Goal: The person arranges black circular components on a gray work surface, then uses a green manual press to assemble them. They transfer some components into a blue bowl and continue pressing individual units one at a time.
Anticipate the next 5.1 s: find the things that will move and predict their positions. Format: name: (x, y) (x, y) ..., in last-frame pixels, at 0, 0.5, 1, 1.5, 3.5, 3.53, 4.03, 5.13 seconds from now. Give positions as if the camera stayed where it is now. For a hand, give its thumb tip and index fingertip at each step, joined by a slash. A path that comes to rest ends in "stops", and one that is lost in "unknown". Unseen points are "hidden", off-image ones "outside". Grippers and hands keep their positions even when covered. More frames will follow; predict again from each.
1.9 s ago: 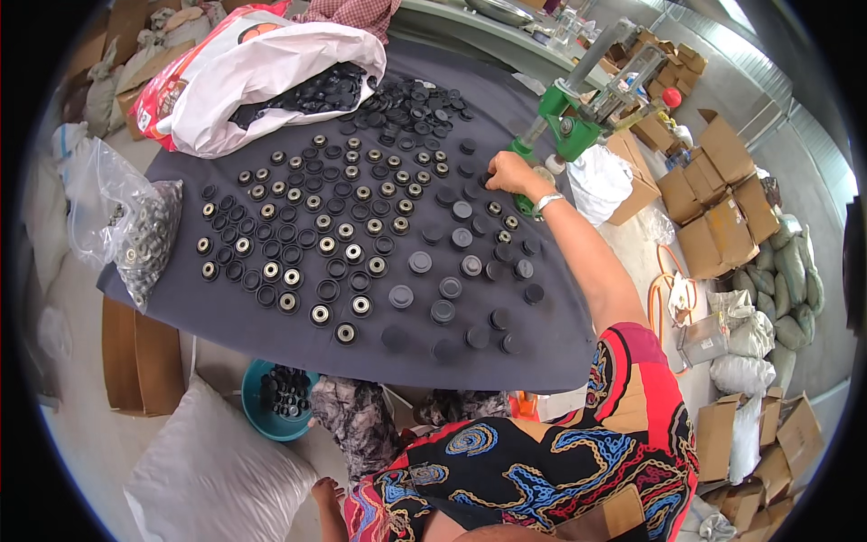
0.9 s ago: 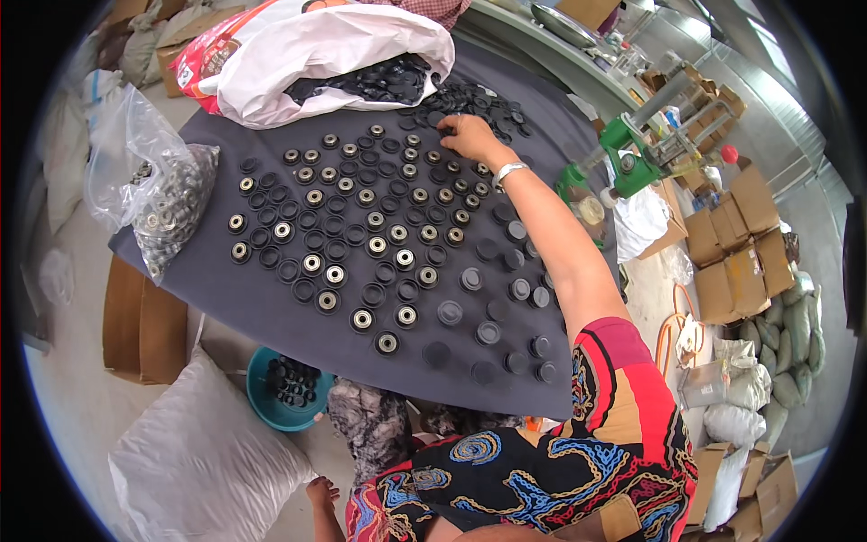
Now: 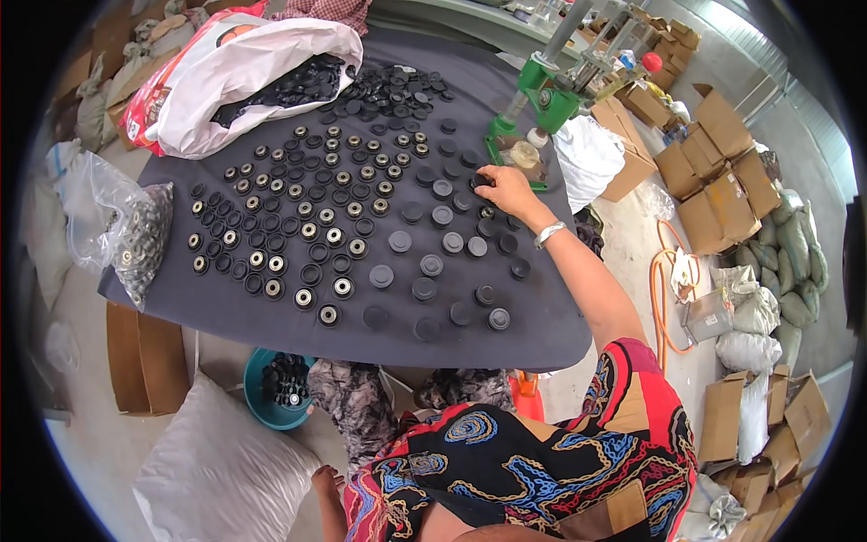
black round plastic cap: hidden hidden hidden (256, 279) (514, 195) (512, 200) (480, 206) hidden
right hand: (478, 191)/(479, 174) (477, 186)/(481, 173) (335, 230)/(327, 219) (269, 294)/(266, 277) (514, 209)/(508, 190) (510, 212)/(504, 193) (488, 215)/(476, 198) (229, 267)/(229, 263)

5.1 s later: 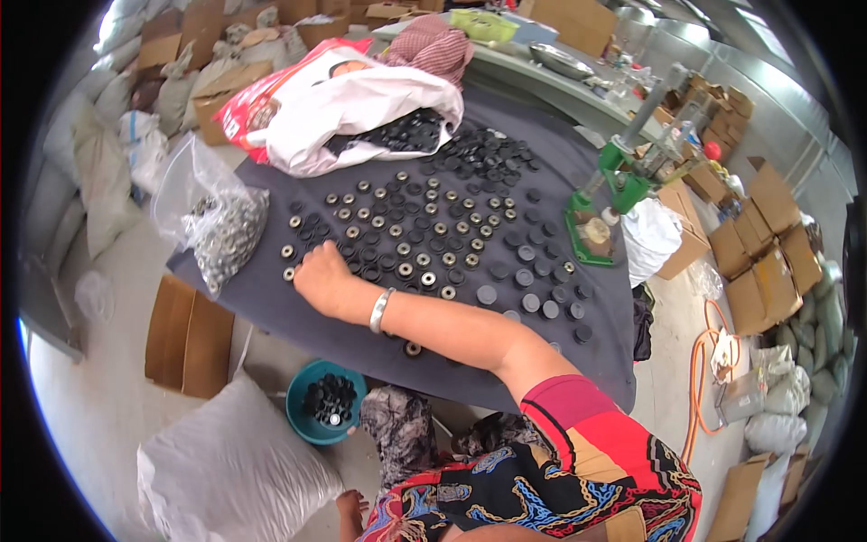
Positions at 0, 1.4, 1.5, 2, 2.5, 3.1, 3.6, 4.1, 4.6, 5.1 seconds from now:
white woven sack with printed text: hidden (606, 426) (606, 426) (606, 426) (606, 426) (606, 426) (606, 426) (618, 377) (600, 372) (605, 377)
black round plastic cap: hidden hidden hidden hidden (571, 252) (556, 260) (571, 287) hidden hidden hidden
left hand: (357, 491)/(357, 487) (342, 474)/(343, 470) (341, 473)/(342, 469) (338, 470)/(340, 465) (344, 474)/(346, 471) (340, 479)/(342, 477) (335, 452)/(336, 448) (583, 419)/(613, 388) (570, 421)/(604, 386) (567, 418)/(604, 383)
right hand: (313, 284)/(313, 281) (320, 355)/(318, 345) (319, 356)/(318, 347) (351, 366)/(354, 360) (566, 261)/(566, 240) (563, 266)/(554, 255) (610, 257)/(610, 247) (591, 367)/(594, 356) (565, 410)/(570, 403) (573, 400)/(572, 400)

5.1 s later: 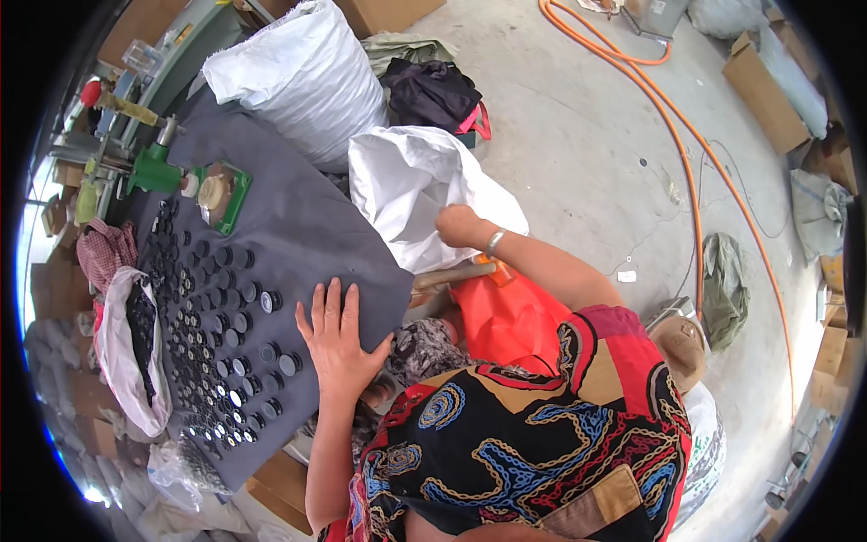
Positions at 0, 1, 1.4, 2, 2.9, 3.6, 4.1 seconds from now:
green manual press: (154, 171) (154, 171) (154, 171) (154, 171) (160, 172) (165, 153) (189, 189)
white woven sack with printed text: (428, 194) (420, 213) (413, 199) (412, 261) stops
left hand: (381, 339)/(353, 287) (396, 365)/(367, 312) (389, 351)/(364, 292) (402, 338)/(373, 287) (400, 350)/(377, 300) (384, 343)/(373, 296) (375, 338)/(349, 291)
right hand: (445, 233)/(446, 231) (357, 251)/(355, 248) (386, 195)/(383, 175) (265, 143)/(268, 126) (181, 186)/(180, 168) (185, 161)/(190, 151) (221, 194)/(224, 179)

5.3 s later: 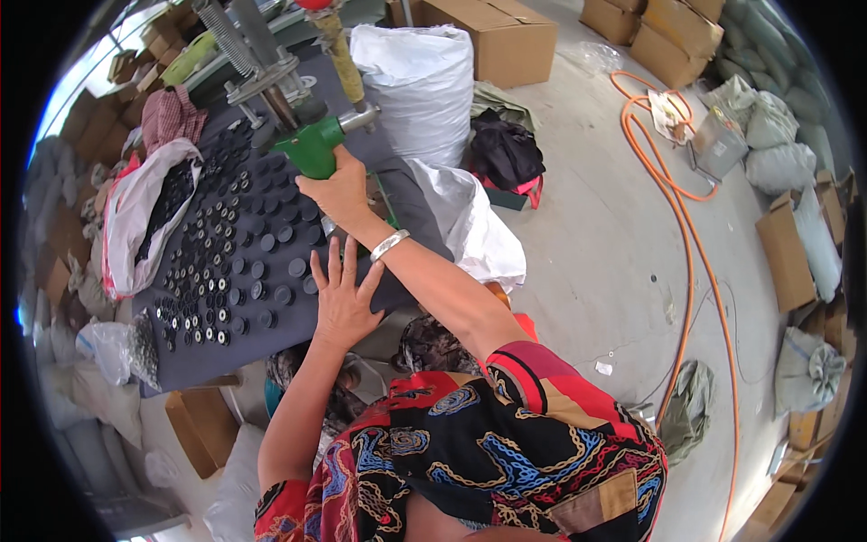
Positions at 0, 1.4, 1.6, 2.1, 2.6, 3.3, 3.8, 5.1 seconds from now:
white woven sack with printed text: (470, 228) (463, 214) (459, 214) (464, 227) (474, 248) (469, 227) (463, 227) (495, 249)
left hand: (377, 307)/(378, 259) (373, 313)/(373, 253) (370, 315)/(372, 253) (371, 309)/(373, 251) (367, 320)/(349, 275) (375, 337)/(373, 306) (428, 288)/(457, 247) (427, 301)/(454, 251)
right hand: (301, 176)/(310, 146) (459, 268)/(455, 265) (449, 275)/(444, 267) (449, 275)/(442, 258) (440, 296)/(432, 301) (454, 243)/(469, 241) (457, 226)/(472, 227) (436, 276)/(447, 256)

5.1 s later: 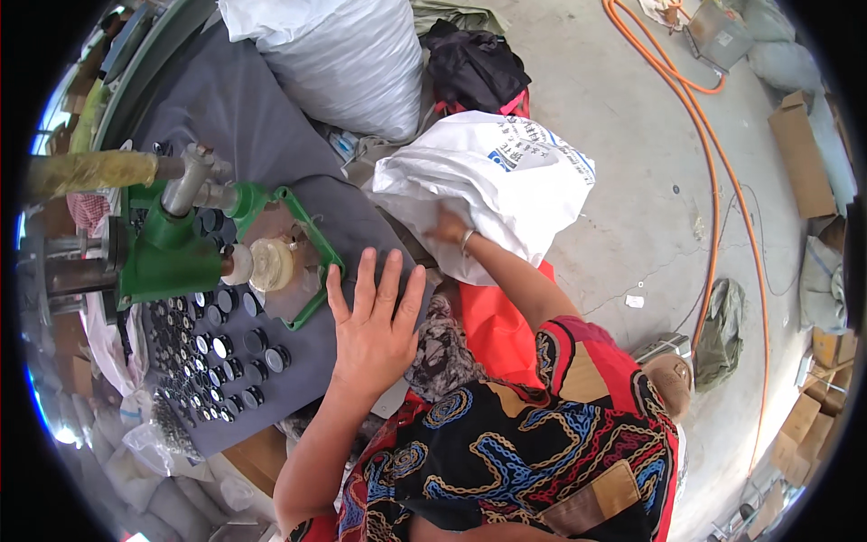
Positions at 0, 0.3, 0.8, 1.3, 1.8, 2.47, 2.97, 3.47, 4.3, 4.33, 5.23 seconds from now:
white woven sack with printed text: (485, 187) (492, 183) (477, 170) (463, 158) (455, 174) (442, 194) (435, 187) (422, 175) (422, 186) (423, 187) (425, 291)
left hand: (406, 326)/(421, 270) (417, 320)/(429, 274) (379, 410)/(387, 411) unknown
right hand: (422, 236)/(431, 206) (436, 147)/(444, 140) (406, 157)/(407, 154) (405, 122)/(386, 126) (379, 210)/(401, 193) (375, 261)/(374, 266) (419, 197)/(423, 195) (410, 177)/(405, 179) (325, 210)/(324, 205) (324, 210)/(322, 204) (434, 241)/(424, 230)

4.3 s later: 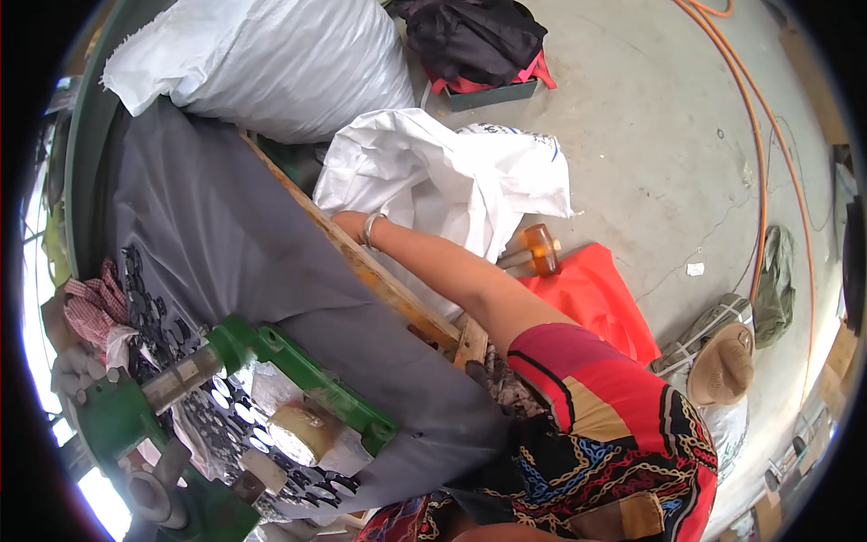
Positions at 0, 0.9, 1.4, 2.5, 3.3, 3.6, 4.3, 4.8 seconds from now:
white woven sack with printed text: (439, 198) (465, 508) stops
black capped wheel unit: hidden hidden (293, 426) (308, 440) (293, 352) (296, 376) hidden hidden
right hand: (333, 250)/(329, 242) (475, 317)/(459, 303) (420, 373)/(403, 330) (417, 343)/(417, 293) unknown

